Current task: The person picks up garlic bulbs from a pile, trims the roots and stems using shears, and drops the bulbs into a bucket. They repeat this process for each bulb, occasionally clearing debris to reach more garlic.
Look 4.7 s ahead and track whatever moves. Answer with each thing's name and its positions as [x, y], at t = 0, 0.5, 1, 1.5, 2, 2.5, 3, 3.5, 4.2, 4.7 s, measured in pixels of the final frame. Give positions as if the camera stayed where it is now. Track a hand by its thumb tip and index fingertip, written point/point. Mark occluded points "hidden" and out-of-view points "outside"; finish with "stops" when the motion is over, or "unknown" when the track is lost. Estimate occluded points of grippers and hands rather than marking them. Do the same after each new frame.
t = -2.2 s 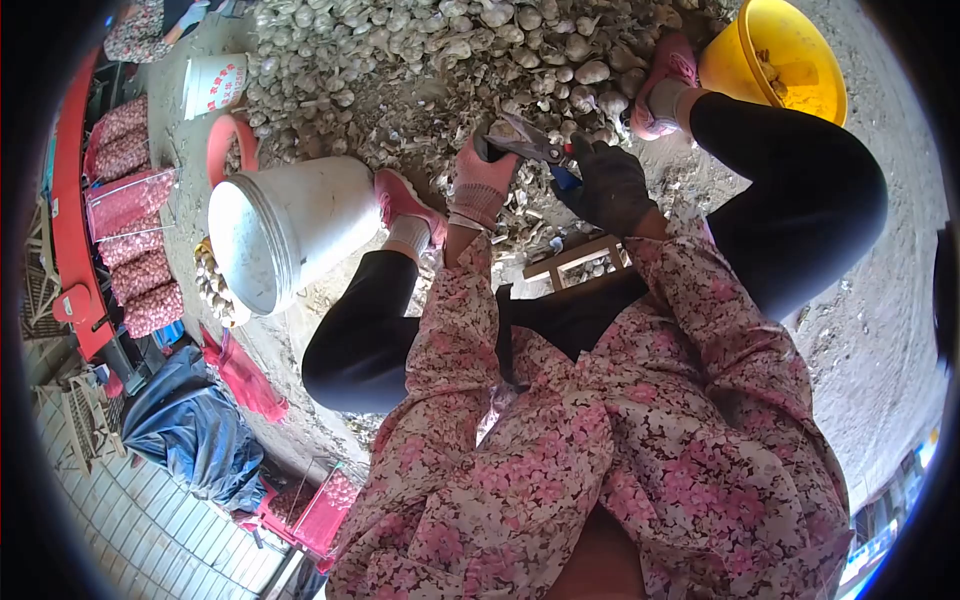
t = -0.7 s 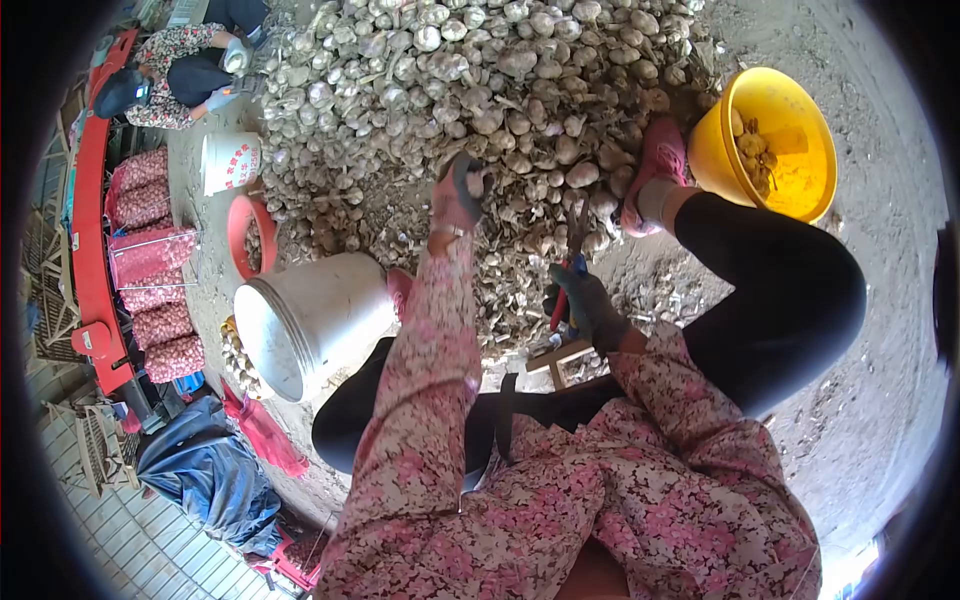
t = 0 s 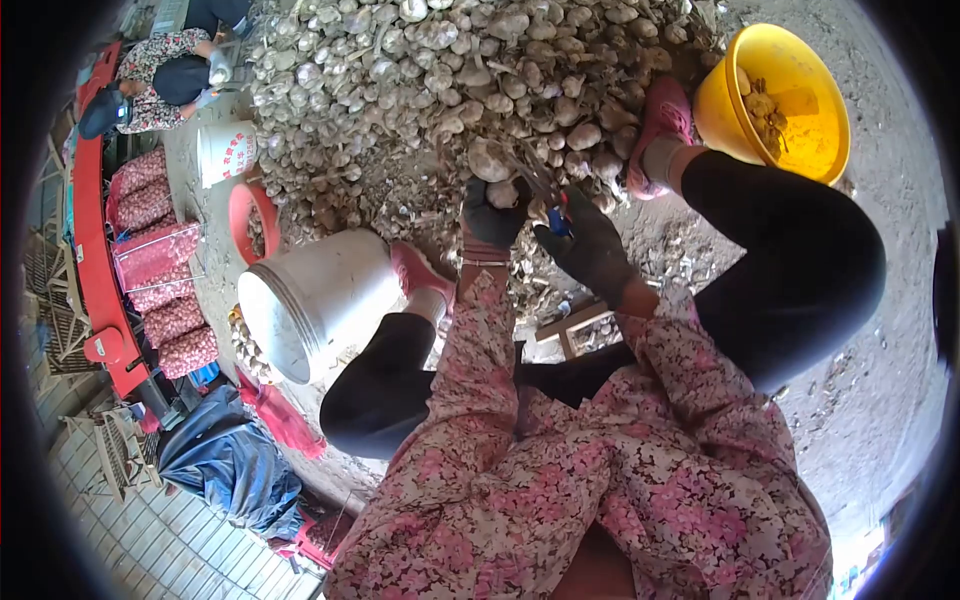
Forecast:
shears with red and blue handles: [550, 202] [541, 273] [552, 249] [556, 219] [557, 204] [544, 232] [548, 277] [557, 264] [561, 239] [556, 219]
garlic bulb: [502, 193] [490, 274] [441, 295] hidden hidden hidden hidden hidden hidden hidden
garlic bulb: [490, 159] [489, 236] [425, 267] hidden hidden hidden hidden hidden hidden hidden
garlic bulb: hidden hidden hidden hidden hidden [499, 204] [499, 257] [460, 254] [465, 233] [467, 240]
left hand: [486, 171]/[490, 158] [485, 267]/[485, 246] [412, 276]/[419, 265] [334, 229]/[341, 204] [477, 120]/[465, 103] [505, 221]/[492, 193] [516, 271]/[488, 242] [453, 254]/[459, 243] [462, 217]/[464, 201] [472, 135]/[450, 120]
right hand: [541, 232]/[564, 195] [546, 289]/[552, 263] [548, 268]/[556, 264] [537, 235]/[541, 241] [541, 223]/[550, 220] [552, 246]/[565, 201] [556, 288]/[561, 264] [545, 293]/[562, 284] [543, 246]/[546, 262] [536, 232]/[541, 240]

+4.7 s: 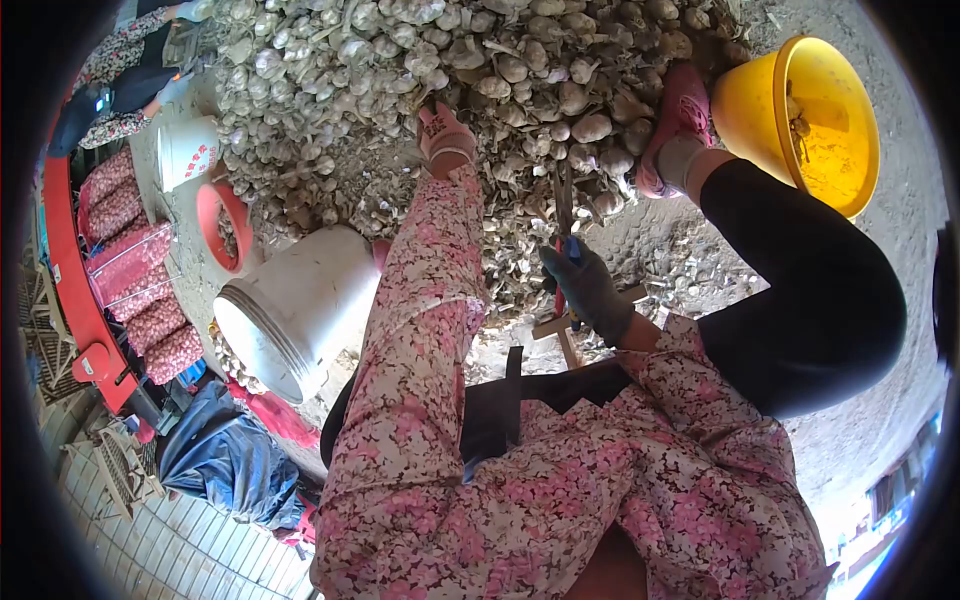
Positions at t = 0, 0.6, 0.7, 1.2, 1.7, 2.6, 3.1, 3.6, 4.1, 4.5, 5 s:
shears with red and blue handles: [566, 234] [540, 262] [536, 272] [563, 268] [546, 227] [544, 304] [553, 312] [570, 282] [567, 300] [583, 243] [584, 216]
garlic bulb: [465, 260] [467, 267] [475, 290] hidden hidden hidden hidden hidden hidden hidden hidden
garlic bulb: hidden [445, 218] [452, 241] hidden hidden hidden hidden hidden hidden hidden hidden
garlic bulb: hidden hidden hidden hidden hidden [495, 273] [500, 293] [465, 312] [485, 314] [468, 151] hidden
left hand: [460, 123]/[434, 105] [433, 235]/[444, 211] [439, 259]/[450, 234] [227, 346]/[199, 355] [435, 114]/[414, 122] [513, 289]/[476, 249] [520, 311]/[481, 273] [461, 316]/[467, 302] [478, 320]/[485, 308] [463, 123]/[466, 120] [477, 58]/[427, 56]
right hand: [544, 251]/[548, 256] [529, 288]/[537, 252] [528, 298]/[537, 262] [539, 288]/[542, 280] [538, 245]/[538, 251] [547, 337]/[560, 274] [558, 332]/[560, 295] [555, 313]/[564, 289] [546, 326]/[551, 318] [559, 252]/[558, 261] [561, 231]/[566, 232]

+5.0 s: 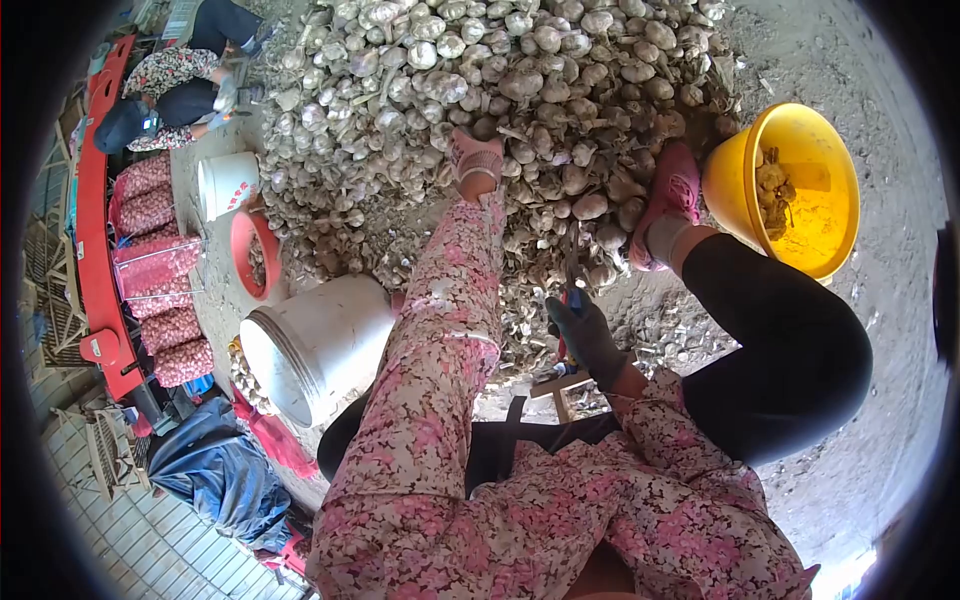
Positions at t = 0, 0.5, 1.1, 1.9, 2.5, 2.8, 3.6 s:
shears with red and blue handles: [571, 288] [561, 295] [543, 357] [545, 326] [560, 365] [560, 305] [561, 302]
garlic bulb: hidden [519, 243] [450, 333] [497, 337] hidden hidden hidden
left hand: [493, 140]/[451, 134] [525, 260]/[497, 243] [463, 345]/[441, 317] [498, 356]/[482, 327] [284, 396]/[287, 346] [432, 176]/[419, 168] [538, 270]/[511, 245]
right hand: [549, 300]/[556, 301] [548, 316]/[563, 291] [534, 376]/[546, 352] [542, 342]/[551, 333] [555, 389]/[573, 378] [542, 330]/[558, 316] [561, 326]/[581, 295]

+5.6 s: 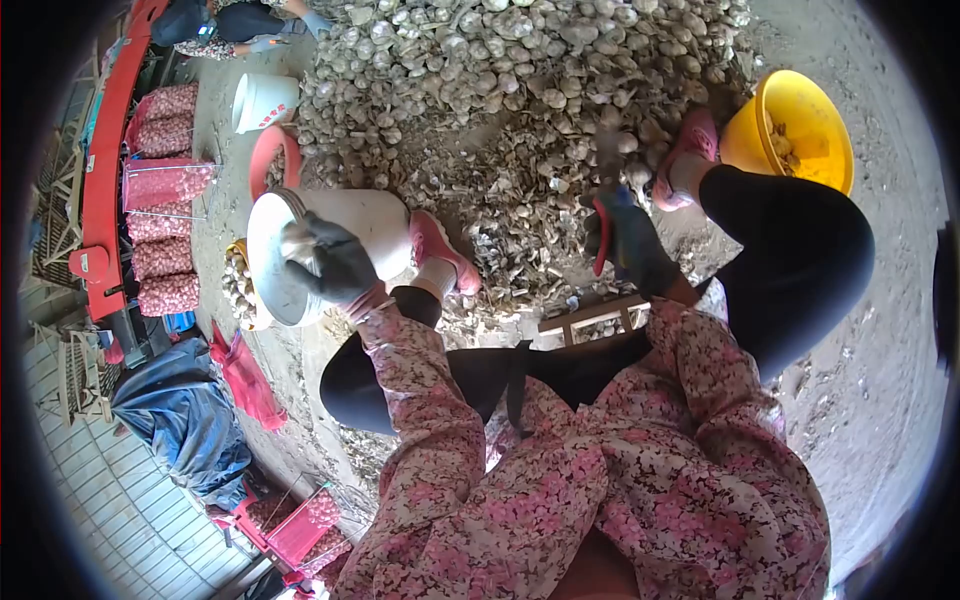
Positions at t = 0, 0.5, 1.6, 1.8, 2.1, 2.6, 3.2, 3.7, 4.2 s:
shears with red and blue handles: [609, 187] [590, 188] [581, 236] [586, 246] [606, 222] [618, 228] [612, 188] [613, 195] [591, 215]
garlic bulb: hidden hidden [534, 208] [537, 216] [506, 192] [526, 198] hidden hidden [557, 218]
left hand: [306, 249]/[312, 215] [506, 91]/[491, 73] [551, 226]/[535, 191] [550, 234]/[535, 203] [510, 196]/[517, 182] [505, 212]/[529, 196] [566, 102]/[557, 94] [558, 130]/[537, 124] [560, 203]/[557, 178]
right hand: [597, 196]/[588, 214] [574, 197]/[574, 213] [588, 260]/[603, 228] [592, 252]/[602, 239] [589, 243]/[599, 243] [595, 237]/[590, 252] [592, 196]/[591, 215] [596, 205]/[610, 210] [576, 235]/[577, 229]

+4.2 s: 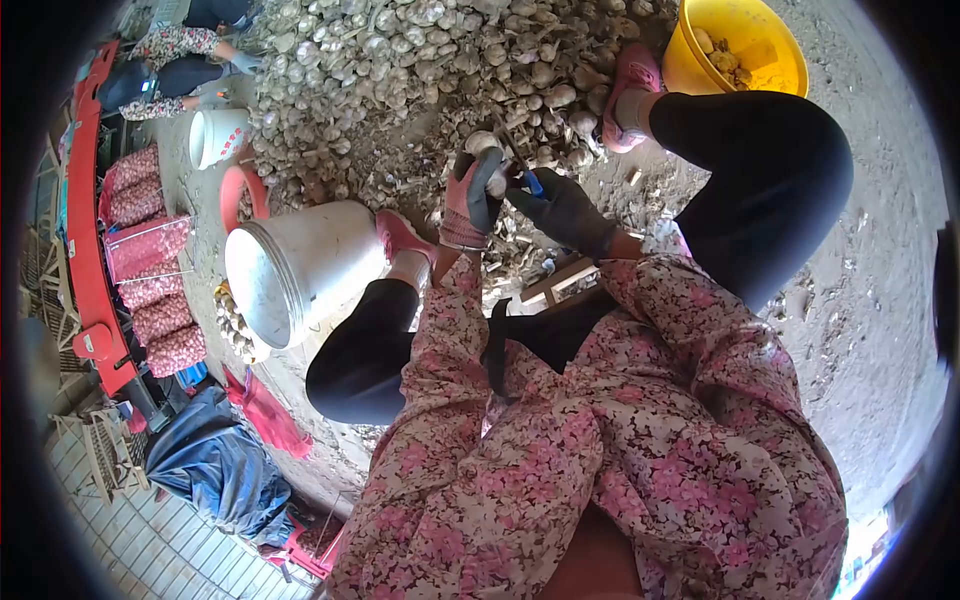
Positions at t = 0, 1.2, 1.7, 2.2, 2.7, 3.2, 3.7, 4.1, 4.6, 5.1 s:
shears with red and blue handles: [525, 171] [517, 216] [533, 186] [553, 141] [556, 134] [533, 165] [510, 202] [535, 198] [577, 148] [590, 121]
garlic bulb: [482, 147] [467, 191] [303, 258] hidden hidden hidden hidden hidden hidden hidden
garlic bulb: hidden hidden hidden hidden [481, 61] [454, 139] [466, 186] [498, 188] hidden hidden
left hand: [494, 167]/[487, 144] [488, 206]/[454, 178] [293, 255]/[291, 237] [435, 91]/[435, 88] [492, 62]/[482, 58] [452, 143]/[451, 136] [488, 194]/[453, 175] [514, 200]/[488, 174] [516, 65]/[514, 72] [546, 41]/[510, 42]
right hand: [512, 194]/[516, 189] [523, 233]/[533, 207] [519, 212]/[530, 216] [538, 140]/[534, 159] [534, 148]/[543, 150] [519, 184]/[530, 195] [526, 226]/[535, 179] [541, 207]/[550, 205] [556, 145]/[556, 154] [565, 124]/[579, 127]

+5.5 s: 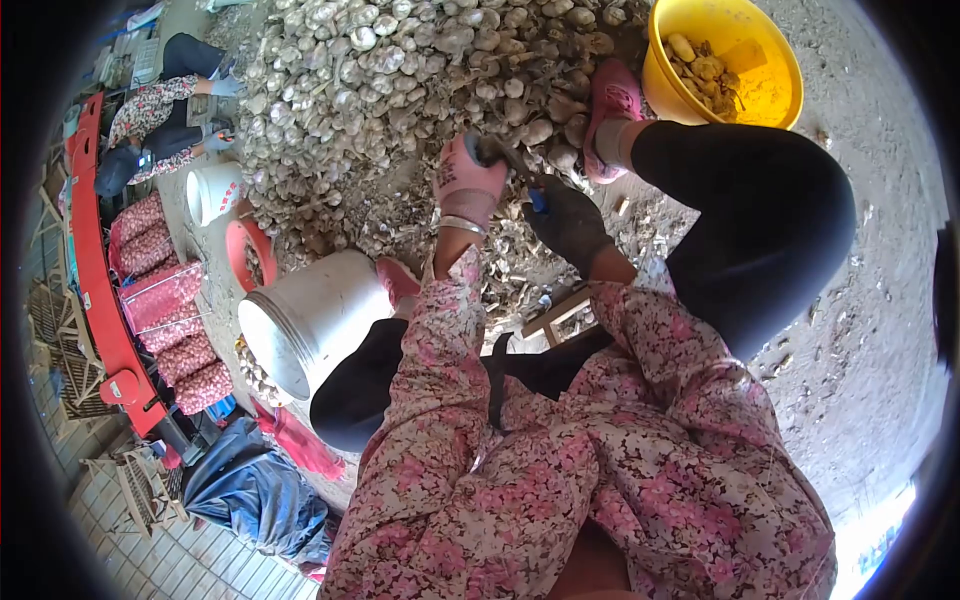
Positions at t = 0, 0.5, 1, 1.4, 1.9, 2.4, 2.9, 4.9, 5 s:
shears with red and blue handles: [530, 183] [486, 263] [486, 280] [508, 263] [499, 238] [494, 216] [504, 204] [498, 225] [492, 214]
garlic bulb: [487, 148] [429, 242] [427, 272] [449, 264] [301, 345] hidden hidden hidden hidden
garlic bulb: hidden hidden hidden hidden hidden hidden [422, 142] [265, 352] [255, 363]
left hand: [500, 154]/[468, 138] [457, 271]/[446, 254] [443, 293]/[429, 264] [464, 279]/[461, 261] [284, 368]/[280, 334] [386, 143]/[387, 144] [432, 144]/[430, 143] [279, 344]/[273, 331] [282, 322]/[278, 312]
right hand: [528, 201]/[539, 187] [492, 287]/[501, 254] [491, 306]/[494, 253] [518, 273]/[522, 262] [487, 250]/[500, 267] [478, 230]/[489, 241] [487, 226]/[507, 213] [486, 239]/[496, 253] [486, 222]/[490, 243]

